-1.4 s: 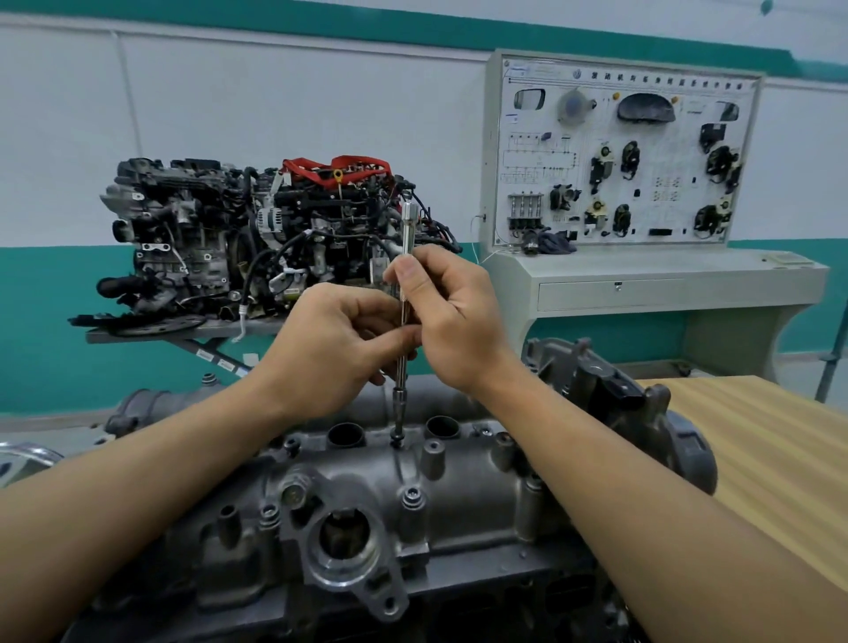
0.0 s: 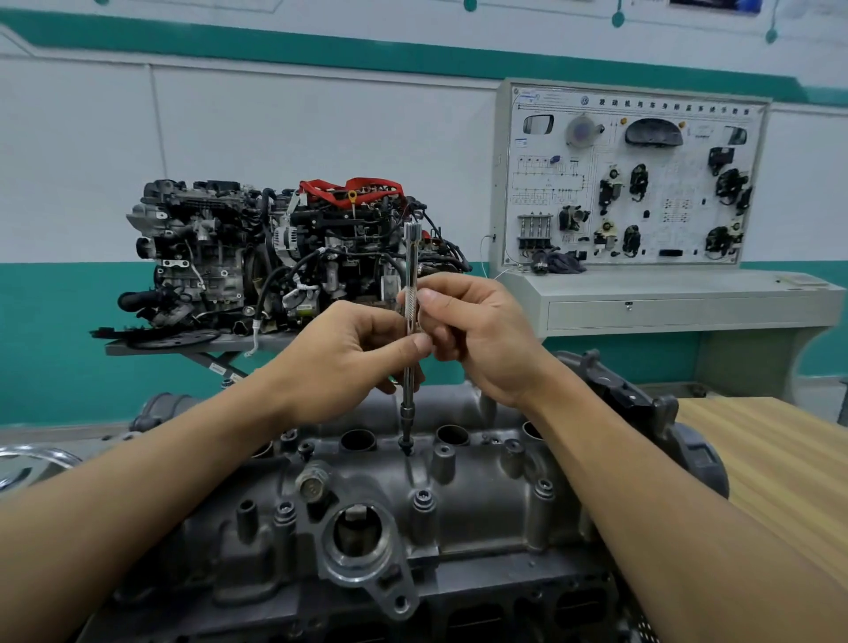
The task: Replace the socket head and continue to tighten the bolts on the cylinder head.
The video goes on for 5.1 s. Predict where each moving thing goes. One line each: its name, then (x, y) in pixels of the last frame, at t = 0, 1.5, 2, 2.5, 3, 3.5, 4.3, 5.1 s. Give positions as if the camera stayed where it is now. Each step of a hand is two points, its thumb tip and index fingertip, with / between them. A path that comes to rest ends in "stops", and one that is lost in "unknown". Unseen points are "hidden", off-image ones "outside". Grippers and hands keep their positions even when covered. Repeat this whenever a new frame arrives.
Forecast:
chrome extension bar with bit socket: (409, 331) (408, 333) (407, 333) (412, 336) (423, 338) (426, 337) (425, 336) (396, 298)
left hand: (427, 337)/(437, 349) (429, 347)/(430, 348) (429, 355)/(429, 351) (425, 357)/(432, 349) (429, 368)/(426, 366) (431, 364)/(425, 359) (432, 379)/(423, 383) (411, 354)/(401, 367)
right hand: (418, 294)/(395, 301) (407, 301)/(411, 306) (405, 302)/(408, 307) (399, 302)/(405, 305) (403, 302)/(422, 306) (409, 287)/(403, 302) (408, 299)/(413, 313) (381, 257)/(373, 266)

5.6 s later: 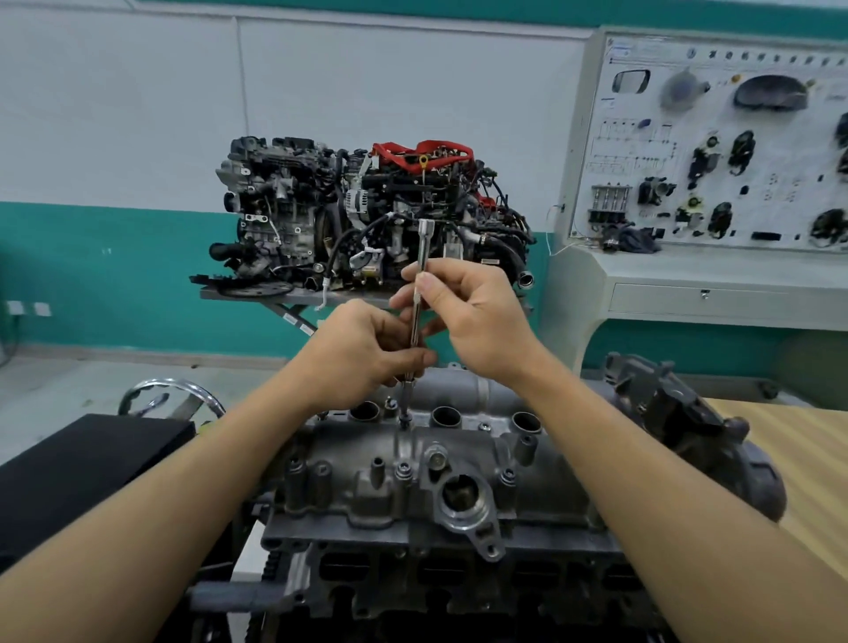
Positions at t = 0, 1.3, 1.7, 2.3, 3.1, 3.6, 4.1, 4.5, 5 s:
left hand: (434, 359)/(420, 369) (433, 367)/(428, 373) (427, 369)/(427, 371) (424, 366)/(427, 367) stops
right hand: (420, 278)/(402, 286) (421, 293)/(407, 301) (417, 300)/(401, 296) (404, 305)/(429, 311) (411, 300)/(426, 303) (401, 301)/(419, 305) (400, 296)/(421, 292) (407, 299)/(417, 313) (413, 298)/(408, 315)

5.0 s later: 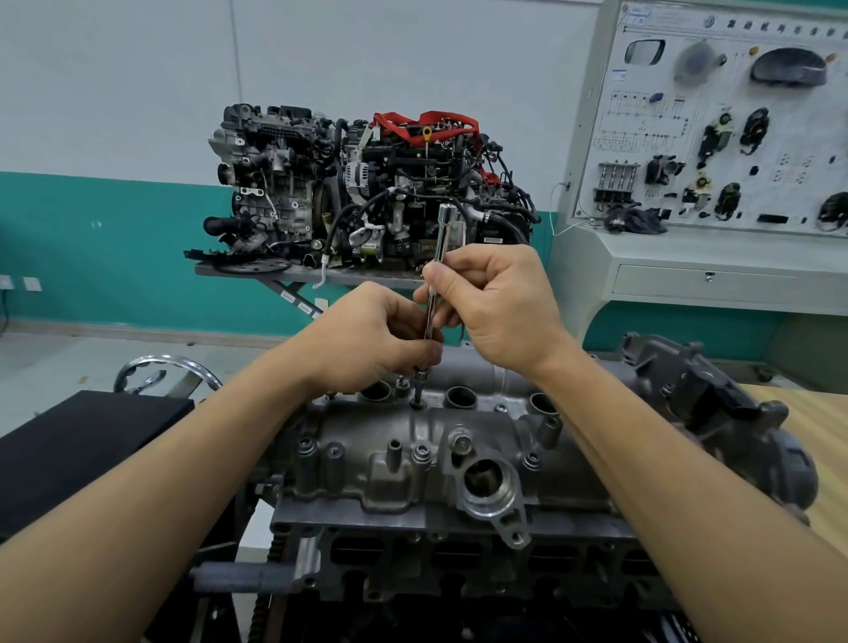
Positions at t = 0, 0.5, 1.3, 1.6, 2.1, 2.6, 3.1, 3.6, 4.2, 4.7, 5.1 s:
chrome extension bar with bit socket: (432, 304) (391, 262) (334, 291) (339, 290) (337, 288) (332, 292) (328, 291) (323, 293) (337, 294) (331, 293) (329, 292)
left hand: (435, 349)/(437, 353) (398, 311)/(413, 308) (349, 335)/(348, 339) (348, 327)/(350, 335) (346, 328)/(353, 336) (346, 327)/(351, 335) (343, 318)/(350, 325) (347, 327)/(353, 330) stops
right hand: (430, 270)/(424, 289) (383, 212)/(381, 248) (329, 248)/(318, 270) (334, 244)/(321, 264) (333, 243)/(318, 258) (331, 252)/(317, 260) (336, 240)/(311, 250) (317, 266)/(308, 258) (308, 264)/(340, 272) (317, 254)/(314, 264) (316, 260)/(320, 256)

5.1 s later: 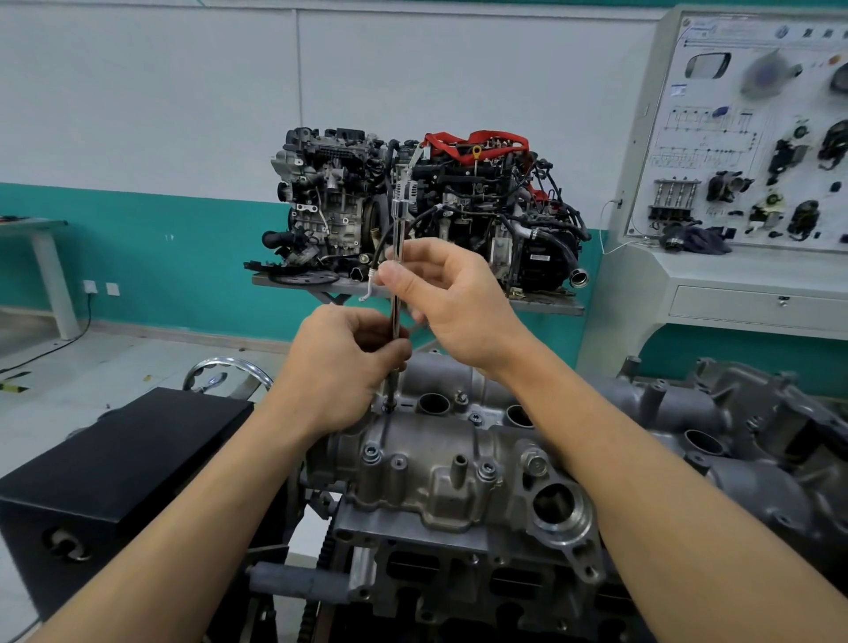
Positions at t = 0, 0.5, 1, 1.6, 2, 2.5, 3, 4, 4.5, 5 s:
chrome extension bar with bit socket: (395, 304) (394, 305) (390, 306) (393, 306) (396, 306) (394, 306) (391, 306) (401, 307) (419, 283) outside
left hand: (404, 343)/(413, 342) (402, 344)/(410, 348) (399, 347)/(409, 349) (402, 349)/(411, 347) (404, 350)/(413, 343) (402, 351)/(409, 351) (401, 351)/(409, 352) (410, 351)/(412, 363) (412, 328)/(418, 347) (785, 379)/(798, 446)
right hand: (385, 272)/(388, 268) (394, 271)/(378, 295) (386, 282)/(383, 291) (381, 272)/(389, 286) (382, 274)/(394, 286) (391, 273)/(377, 285) (390, 275)/(376, 291) (396, 279)/(398, 310) (426, 239)/(413, 270) outside

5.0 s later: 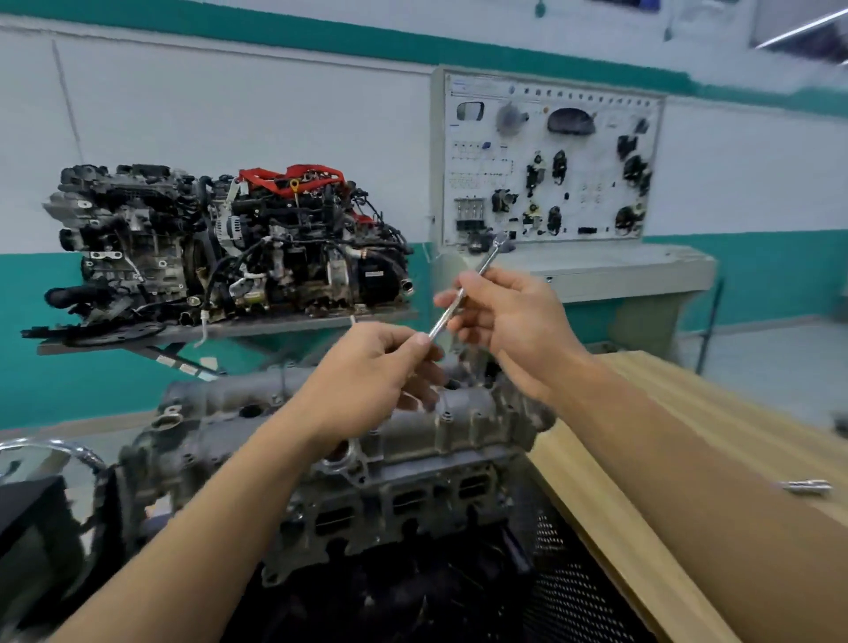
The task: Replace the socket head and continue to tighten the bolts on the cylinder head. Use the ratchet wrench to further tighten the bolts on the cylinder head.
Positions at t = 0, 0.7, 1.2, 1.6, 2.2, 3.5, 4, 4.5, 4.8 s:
chrome extension bar with bit socket: (447, 316) (817, 517) (794, 553) (737, 468) (583, 358) (208, 249) (170, 317) (186, 335) (189, 344)
red-handled ratchet wrench: hidden outside outside outside (706, 305) (308, 236) (248, 213) (248, 242) (245, 250)
left hand: (423, 333)/(439, 367) (781, 502)/(794, 552) (754, 538)/(747, 585) (718, 474)/(669, 514) (558, 373)/(541, 433) (204, 166)/(218, 263) (167, 178)/(151, 253) (173, 233)/(166, 281) (172, 240)/(167, 288)
right hand: (460, 277)/(454, 291) outside outside (839, 522)/(842, 535) (631, 309)/(619, 304) (261, 229)/(214, 159) (254, 216)/(258, 211) (269, 239)/(271, 236) (269, 246)/(269, 243)

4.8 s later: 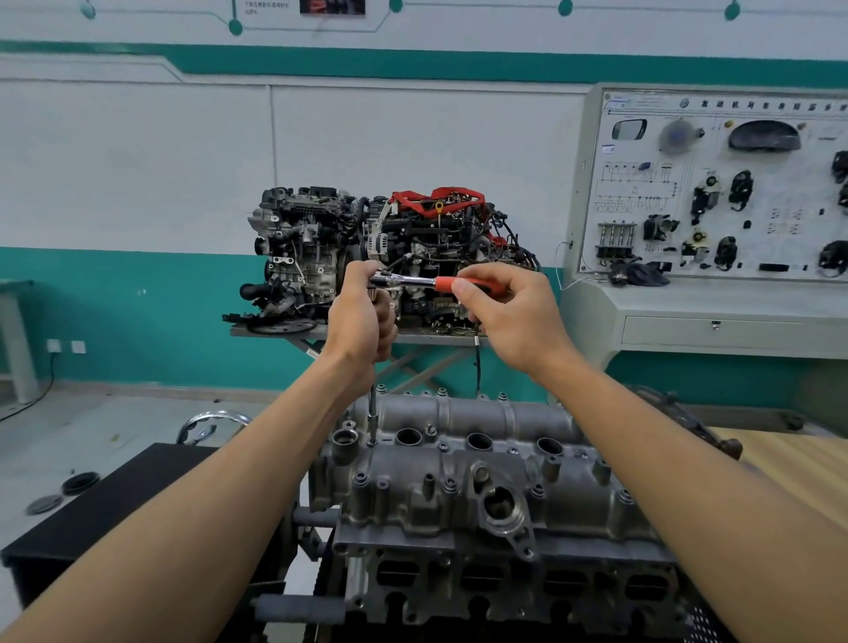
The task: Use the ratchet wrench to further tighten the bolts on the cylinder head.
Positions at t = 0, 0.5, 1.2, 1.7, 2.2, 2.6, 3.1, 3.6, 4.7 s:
chrome extension bar with bit socket: (374, 367) (372, 368) (375, 368) (403, 332) (451, 372) (454, 372) (455, 380) (492, 343) (533, 378)
red-handled ratchet wrench: (437, 284) (419, 300) (439, 295) (488, 251) (522, 294) (520, 314) (534, 302) (577, 267) (609, 321)
left hand: (373, 269)/(365, 313) (378, 270)/(371, 311) (379, 270)/(374, 307) (414, 217)/(411, 276) (458, 272)/(449, 320) (465, 276)/(457, 321) (467, 279)/(465, 319) (509, 238)/(497, 292) (545, 283)/(552, 324)
right hand: (456, 280)/(454, 276) (414, 305)/(417, 302) (469, 286)/(488, 302) (533, 253)/(530, 257) (569, 290)/(564, 295) (539, 308)/(554, 333) (583, 296)/(588, 307) (622, 266)/(629, 276) (625, 319)/(644, 348)

